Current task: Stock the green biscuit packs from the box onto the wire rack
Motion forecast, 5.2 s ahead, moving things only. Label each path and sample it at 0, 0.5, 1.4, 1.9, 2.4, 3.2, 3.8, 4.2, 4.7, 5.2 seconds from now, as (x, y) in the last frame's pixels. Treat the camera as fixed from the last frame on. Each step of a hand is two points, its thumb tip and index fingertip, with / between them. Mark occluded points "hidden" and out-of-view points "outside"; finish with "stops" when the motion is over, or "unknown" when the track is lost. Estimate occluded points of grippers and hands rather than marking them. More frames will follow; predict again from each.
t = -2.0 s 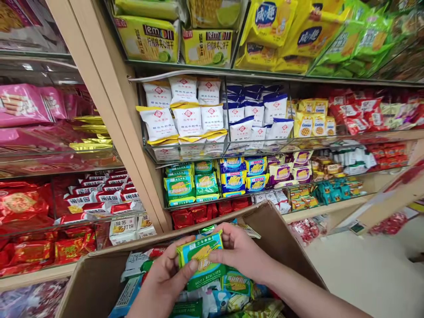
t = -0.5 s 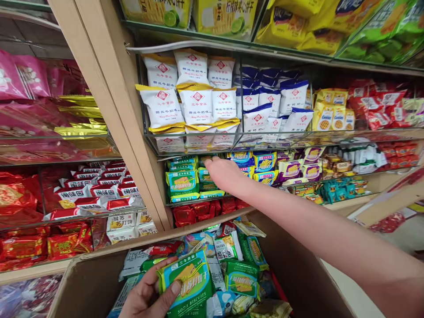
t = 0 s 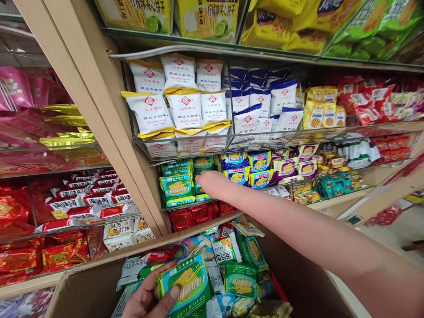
green soda biscuit pack: (241, 282) (241, 282) (241, 282) (241, 282) (241, 282) (241, 282) (226, 277) (232, 193) (198, 169) (199, 168)
green soda biscuit pack: (253, 253) (253, 253) (253, 253) (253, 253) (253, 253) (249, 245) outside stops
right hand: (205, 181)/(200, 184) (196, 241)/(190, 216) (214, 168)/(205, 164) (209, 165)/(206, 165) (206, 168)/(204, 166) (263, 263)/(251, 242) (243, 277)/(234, 248) (235, 204)/(234, 191) (210, 167)/(206, 167) (205, 165)/(204, 165)

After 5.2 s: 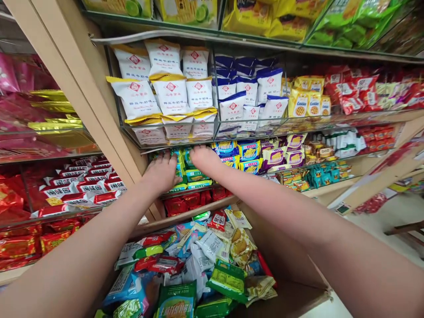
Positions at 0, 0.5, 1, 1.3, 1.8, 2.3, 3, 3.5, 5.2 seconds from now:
green soda biscuit pack: (176, 302) (176, 302) (176, 302) outside (188, 267) (193, 157) (190, 155) (198, 159) (198, 159)
left hand: (180, 177)/(175, 154) (177, 178)/(180, 157) (168, 304)/(187, 278) outside/(179, 302) (179, 252)/(186, 247) (182, 188)/(186, 172) (184, 171)/(186, 155) (185, 172)/(187, 155) outside
right hand: (195, 154)/(195, 155) (216, 208)/(217, 211) (248, 311)/(228, 273) (239, 305)/(222, 275) (196, 272)/(192, 249) (209, 161)/(202, 148) (199, 159)/(195, 149) (202, 173)/(201, 175) (216, 281)/(210, 281)

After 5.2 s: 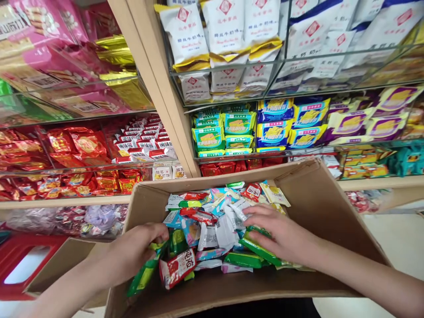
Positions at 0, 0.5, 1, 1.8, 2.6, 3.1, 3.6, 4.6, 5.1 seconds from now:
green soda biscuit pack: (146, 269) (211, 227) (210, 231) (229, 195) (235, 188) (213, 112) (215, 111) hidden hidden
left hand: (150, 251)/(166, 244) (205, 281)/(209, 279) (208, 240)/(206, 208) (217, 198)/(215, 195) (220, 200)/(220, 197) (203, 105)/(212, 110) (226, 128)/(222, 121) (237, 123)/(221, 108) (229, 121)/(213, 109)
right hand: (250, 233)/(243, 232) (230, 231)/(230, 223) (224, 240)/(224, 229) (242, 189)/(240, 182) (248, 183)/(247, 170) (248, 197)/(243, 195) (254, 202)/(249, 201) (249, 213)/(243, 210) (252, 220)/(249, 218)

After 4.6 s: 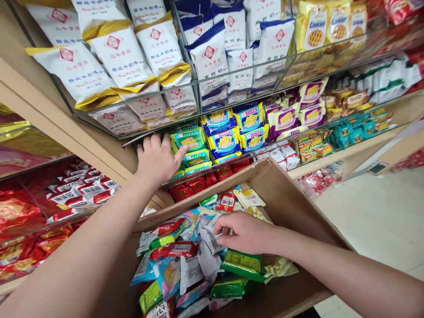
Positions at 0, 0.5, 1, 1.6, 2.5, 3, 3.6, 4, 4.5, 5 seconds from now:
green soda biscuit pack: (242, 264) (242, 264) (242, 264) (242, 254) (209, 242) (163, 170) (148, 143) (151, 140) (152, 138) hidden
left hand: (186, 146)/(168, 134) (178, 145)/(162, 136) (179, 127)/(165, 129) (183, 292)/(192, 265) (201, 245)/(203, 237) (171, 180)/(171, 178) (143, 146)/(135, 140) (142, 151)/(132, 143) (148, 143)/(137, 133) (156, 263)/(161, 242)
right hand: (219, 240)/(214, 238) (225, 247)/(222, 245) (231, 245)/(226, 243) (257, 255)/(244, 250) (227, 283)/(215, 218) (189, 184)/(173, 176) (169, 155)/(158, 147) (173, 157)/(162, 145) (163, 149)/(160, 133) (236, 227)/(236, 231)

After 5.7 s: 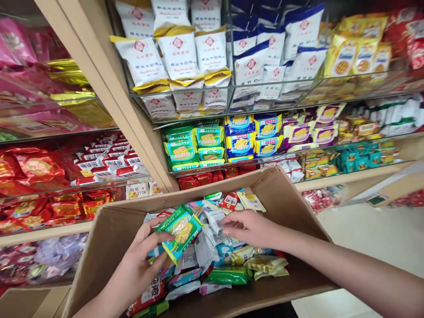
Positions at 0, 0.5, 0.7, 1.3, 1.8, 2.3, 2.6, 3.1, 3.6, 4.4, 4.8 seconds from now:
green soda biscuit pack: (179, 232) (206, 234) (200, 190) (208, 126) (207, 127) (211, 126) (209, 123) (210, 137) (210, 137) (210, 137) hidden
green soda biscuit pack: (229, 276) (229, 276) (229, 276) (229, 276) (229, 276) (229, 276) (229, 276) (229, 276) (226, 261) (214, 204) (212, 148)
left hand: (165, 246)/(175, 240) (202, 232)/(205, 220) (203, 198)/(199, 194) (212, 128)/(212, 129) (212, 123)/(213, 127) (228, 140)/(221, 123) (230, 140)/(228, 127) (175, 292)/(185, 284) (203, 272)/(206, 245) (213, 209)/(206, 198) (211, 159)/(207, 166)
right hand: (223, 232)/(220, 228) (214, 206)/(216, 218) (224, 199)/(221, 180) (232, 199)/(226, 197) (232, 205)/(226, 204) (229, 208)/(224, 206) (233, 208)/(229, 210) (231, 268)/(225, 264) (231, 252)/(226, 252) (217, 212)/(217, 199) (211, 157)/(216, 159)

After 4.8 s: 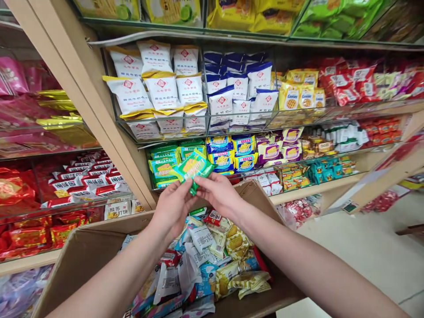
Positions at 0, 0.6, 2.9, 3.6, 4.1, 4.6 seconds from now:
green soda biscuit pack: (193, 168) (195, 148) hidden hidden hidden hidden
green soda biscuit pack: hidden hidden (132, 304) (180, 269) (203, 198) (191, 150)
left hand: (193, 178)/(189, 184) (185, 146)/(186, 147) (128, 297)/(132, 289) (156, 257)/(164, 244) (161, 234)/(170, 220) (184, 173)/(189, 172)
right hand: (192, 177)/(198, 178) (197, 152)/(200, 154) (218, 252)/(217, 261) (187, 259)/(192, 254) (207, 198)/(202, 191) (195, 151)/(192, 145)

